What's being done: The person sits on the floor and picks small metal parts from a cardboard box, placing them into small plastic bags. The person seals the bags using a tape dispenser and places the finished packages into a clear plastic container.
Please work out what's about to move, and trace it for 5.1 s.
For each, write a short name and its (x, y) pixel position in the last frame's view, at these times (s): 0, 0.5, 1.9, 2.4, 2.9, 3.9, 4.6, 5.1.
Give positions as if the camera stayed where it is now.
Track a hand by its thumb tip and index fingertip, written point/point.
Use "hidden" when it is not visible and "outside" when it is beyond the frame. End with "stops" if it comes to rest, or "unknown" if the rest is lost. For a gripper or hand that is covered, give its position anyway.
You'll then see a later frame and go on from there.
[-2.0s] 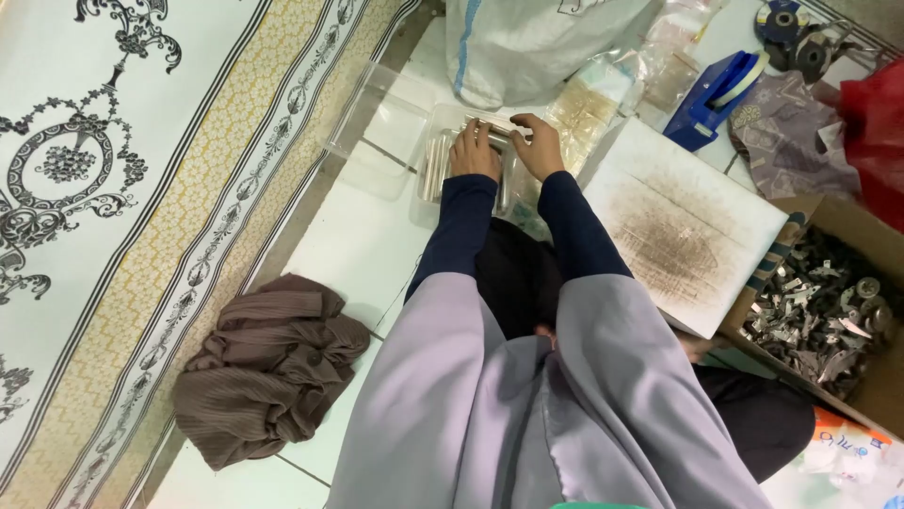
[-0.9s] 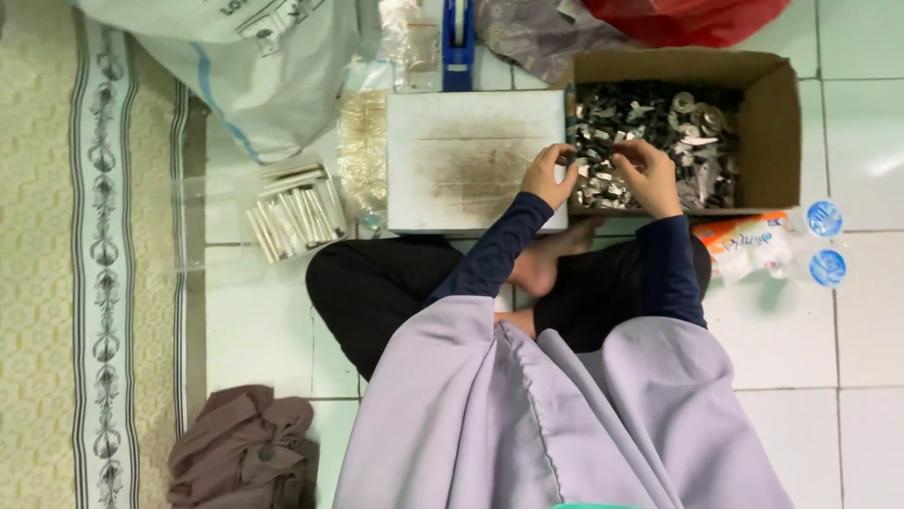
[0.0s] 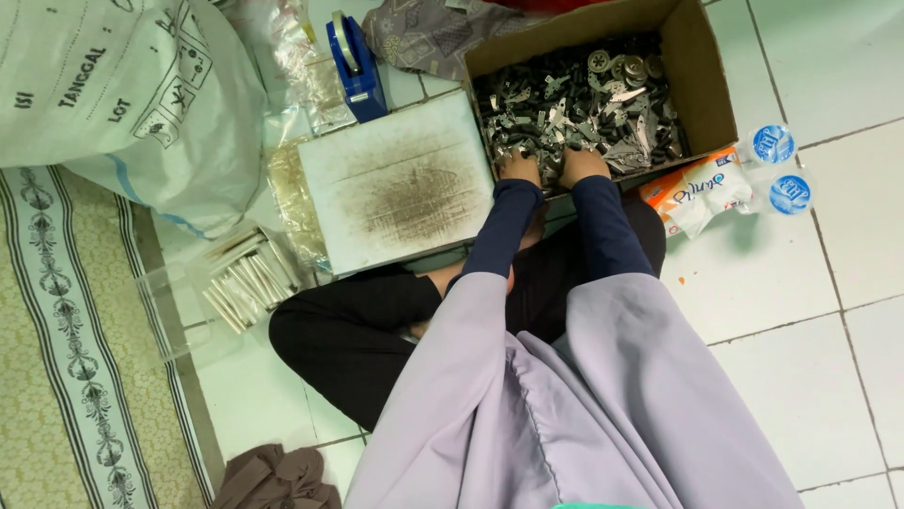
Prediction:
flat pointed metal blade: hidden hidden hidden hidden hidden (569, 121) (481, 190) (462, 227)
flat curved metal blade: hidden hidden hidden hidden hidden (529, 146) (402, 224) (411, 240)
left hand: (537, 181)/(531, 160) (530, 142)/(530, 133) (551, 140)/(549, 138) (534, 143)/(528, 140) (540, 133)/(538, 132) (547, 141)/(543, 131) (421, 208)/(419, 206) (434, 224)/(422, 227)
right hand: (564, 177)/(568, 159) (557, 146)/(559, 144) (557, 132)/(563, 128) (560, 114)/(578, 102) (547, 123)/(552, 117) (565, 119)/(565, 103) (503, 172)/(507, 160) (487, 213)/(492, 207)

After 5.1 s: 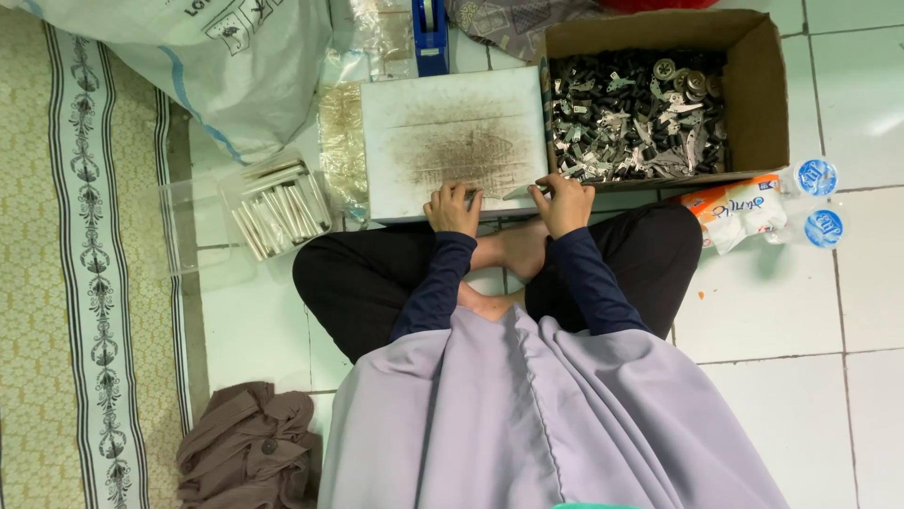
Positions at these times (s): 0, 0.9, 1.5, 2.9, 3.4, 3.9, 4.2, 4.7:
flat curved metal blade: (468, 194) (526, 134) (577, 83) stops
flat pointed metal blade: hidden hidden hidden hidden (650, 116) (669, 117) (657, 105) (535, 140)
flat curved metal blade: hidden hidden hidden hidden (623, 122) (615, 116) (530, 145) (436, 171)
left hand: (480, 192)/(467, 193) (579, 159)/(574, 144) (604, 175)/(599, 144) (614, 141)/(603, 117) (624, 121)/(632, 114) (618, 119)/(626, 110) (532, 142)/(527, 138) (438, 164)/(439, 169)
right hand: (534, 191)/(541, 186) (609, 144)/(616, 136) (628, 154)/(648, 133) (623, 125)/(627, 127) (645, 121)/(647, 110) (660, 116)/(662, 111) (658, 114)/(658, 109) (540, 149)/(539, 133)

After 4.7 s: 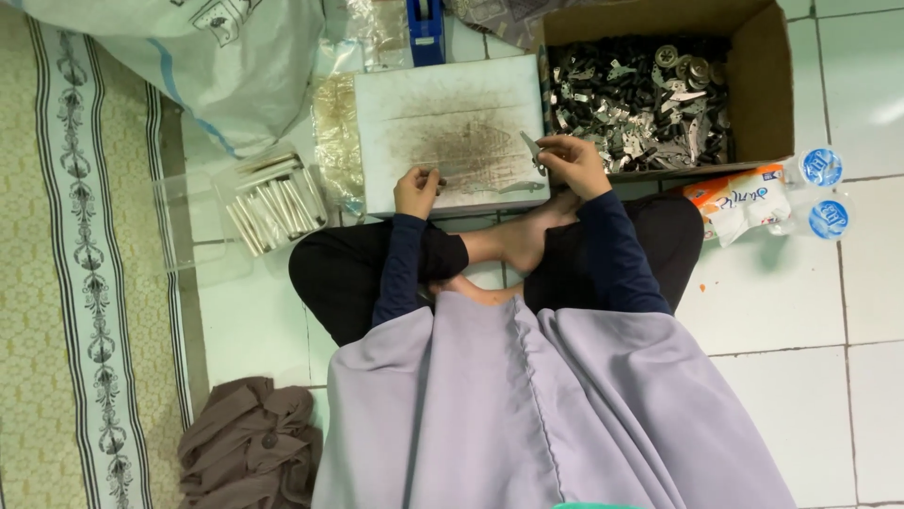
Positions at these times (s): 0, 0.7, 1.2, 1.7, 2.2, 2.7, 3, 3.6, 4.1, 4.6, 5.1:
flat pointed metal blade: (533, 147) (488, 164) (511, 170) (522, 163) stops
flat curved metal blade: (434, 175) (411, 185) (433, 191) (435, 179) (437, 165) stops
left hand: (435, 170)/(436, 176) (421, 188)/(403, 177) (441, 195)/(438, 189) (505, 167)/(504, 155) (591, 163)/(587, 135) (585, 157)/(580, 137) (588, 145)/(584, 136) (615, 123)/(607, 119) (602, 127)/(611, 110) (612, 112)/(606, 108) (630, 130)/(627, 130)
right hand: (538, 156)/(537, 140) (498, 163)/(489, 157) (523, 163)/(521, 162) (558, 150)/(560, 140) (615, 153)/(632, 130) (617, 156)/(629, 141) (615, 138)/(618, 131) (631, 106)/(631, 115) (641, 109)/(638, 103) (654, 107)/(645, 101) (643, 104)/(634, 94)

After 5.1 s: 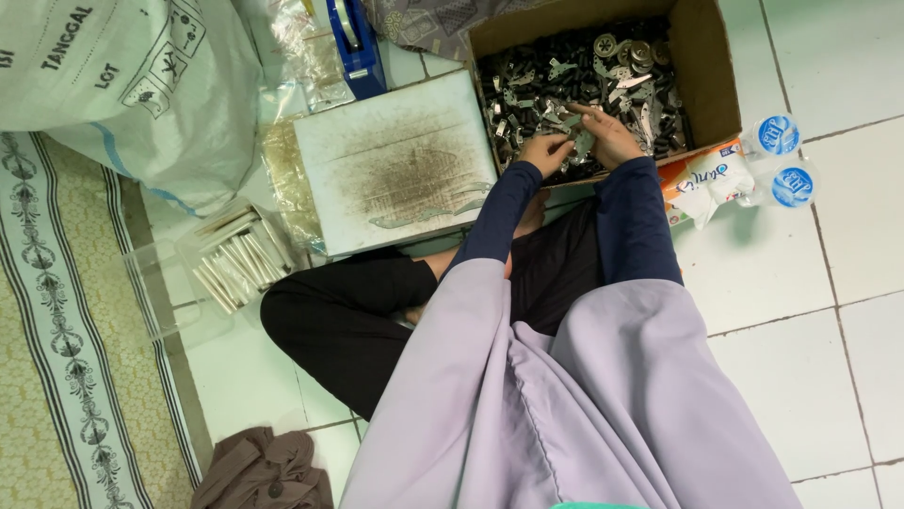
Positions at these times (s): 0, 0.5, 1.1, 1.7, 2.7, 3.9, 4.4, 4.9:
flat silver metal piece: hidden (573, 140) (570, 119) (543, 126) (426, 188) (463, 177) stops
perforated metal plate: (581, 141) (569, 145) (561, 122) (525, 135) (369, 207) (341, 213) (356, 207) (385, 196)
shiny metal blade: hidden hidden (573, 116) (538, 125) (382, 202) (372, 197) (380, 194) (415, 166)
left hand: (574, 141)/(573, 139) (574, 151)/(571, 151) (575, 129)/(556, 149) (528, 146)/(523, 137) (382, 211)/(381, 201) (343, 218)/(345, 209) (361, 211)/(357, 205) (389, 183)/(391, 187)
right hand: (580, 115)/(571, 104) (567, 128)/(555, 119) (569, 124)/(569, 123) (537, 142)/(542, 117) (421, 185)/(423, 185) (374, 202)/(374, 200) (372, 190)/(368, 180) (413, 184)/(411, 176)

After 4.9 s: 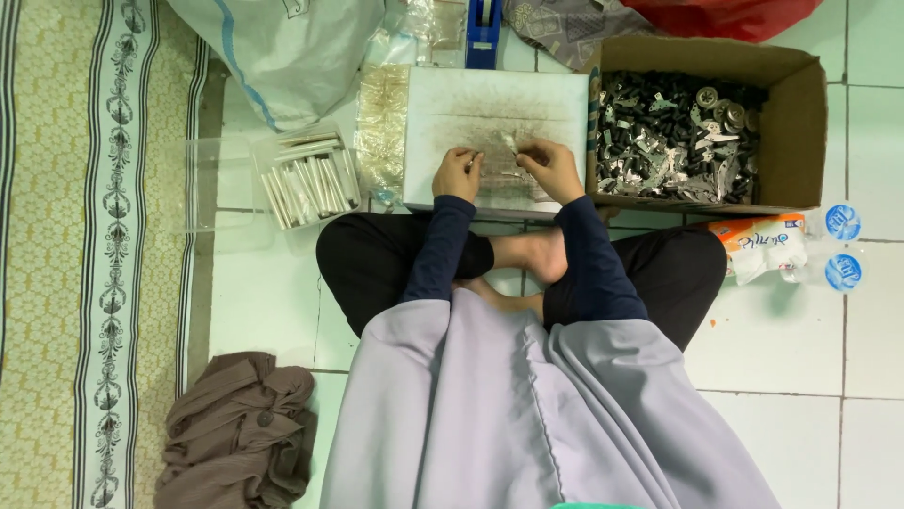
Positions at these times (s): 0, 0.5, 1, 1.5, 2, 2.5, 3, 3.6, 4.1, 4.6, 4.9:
perforated metal plate: (469, 164) (466, 172) (462, 166) (458, 160) (454, 154) stops
shiny metal blade: (510, 144) (535, 151) (525, 160) (509, 157) (507, 146) stops
left hand: (481, 152)/(478, 158) (473, 168)/(472, 166) (465, 146)/(460, 145) (460, 155)/(449, 144) (601, 167)/(602, 147) (622, 191)/(628, 162) (622, 189)/(618, 174) (652, 147)/(655, 144) (642, 129)/(646, 125) (643, 128)/(645, 127) (651, 125)/(655, 123)
right hand: (515, 156)/(514, 149) (543, 163)/(543, 157) (530, 160)/(531, 157) (521, 162)/(524, 150) (657, 140)/(661, 134) (638, 186)/(664, 168) (640, 176)/(641, 173) (659, 152)/(659, 147) (651, 160)/(665, 141) (654, 173)/(654, 158) (673, 141)/(676, 137)

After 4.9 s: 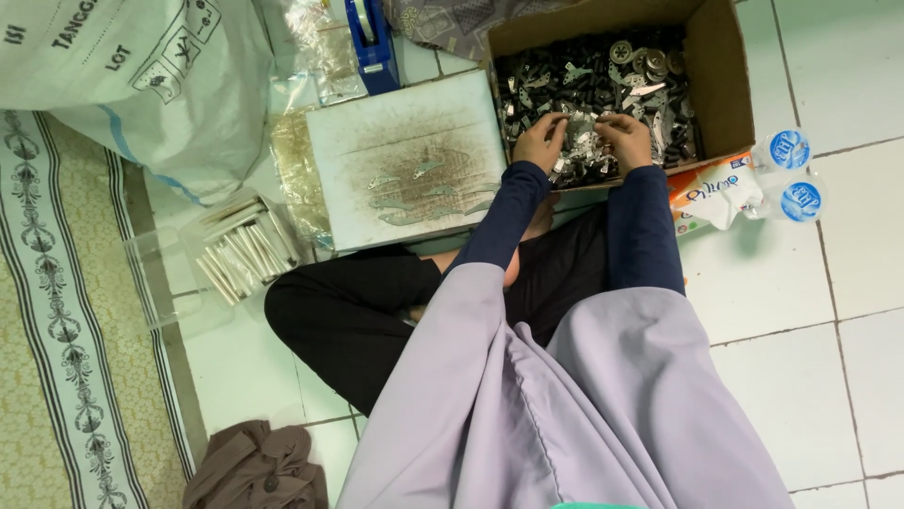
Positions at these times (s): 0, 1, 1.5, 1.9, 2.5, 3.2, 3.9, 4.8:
small silver metal blade: (600, 124) (459, 181) stops
small silver metal plate: (565, 120) (379, 179) (441, 163) (462, 162) stops
small clear plastic bag: hidden hidden hidden hidden hidden (301, 185) (293, 194) (409, 173)
left hand: (564, 119)/(569, 114) (390, 171)/(387, 165) (442, 157)/(435, 148) (455, 158)/(448, 149) (401, 210)/(386, 184) (311, 215)/(301, 202) (311, 216)/(311, 212) (335, 226)/(313, 214)
right hand: (595, 125)/(599, 118) (465, 178)/(472, 169) (475, 174)/(482, 161) (492, 171)/(497, 159) (463, 195)/(463, 167) (369, 218)/(357, 190) (350, 225)/(340, 199) (413, 163)/(405, 144)

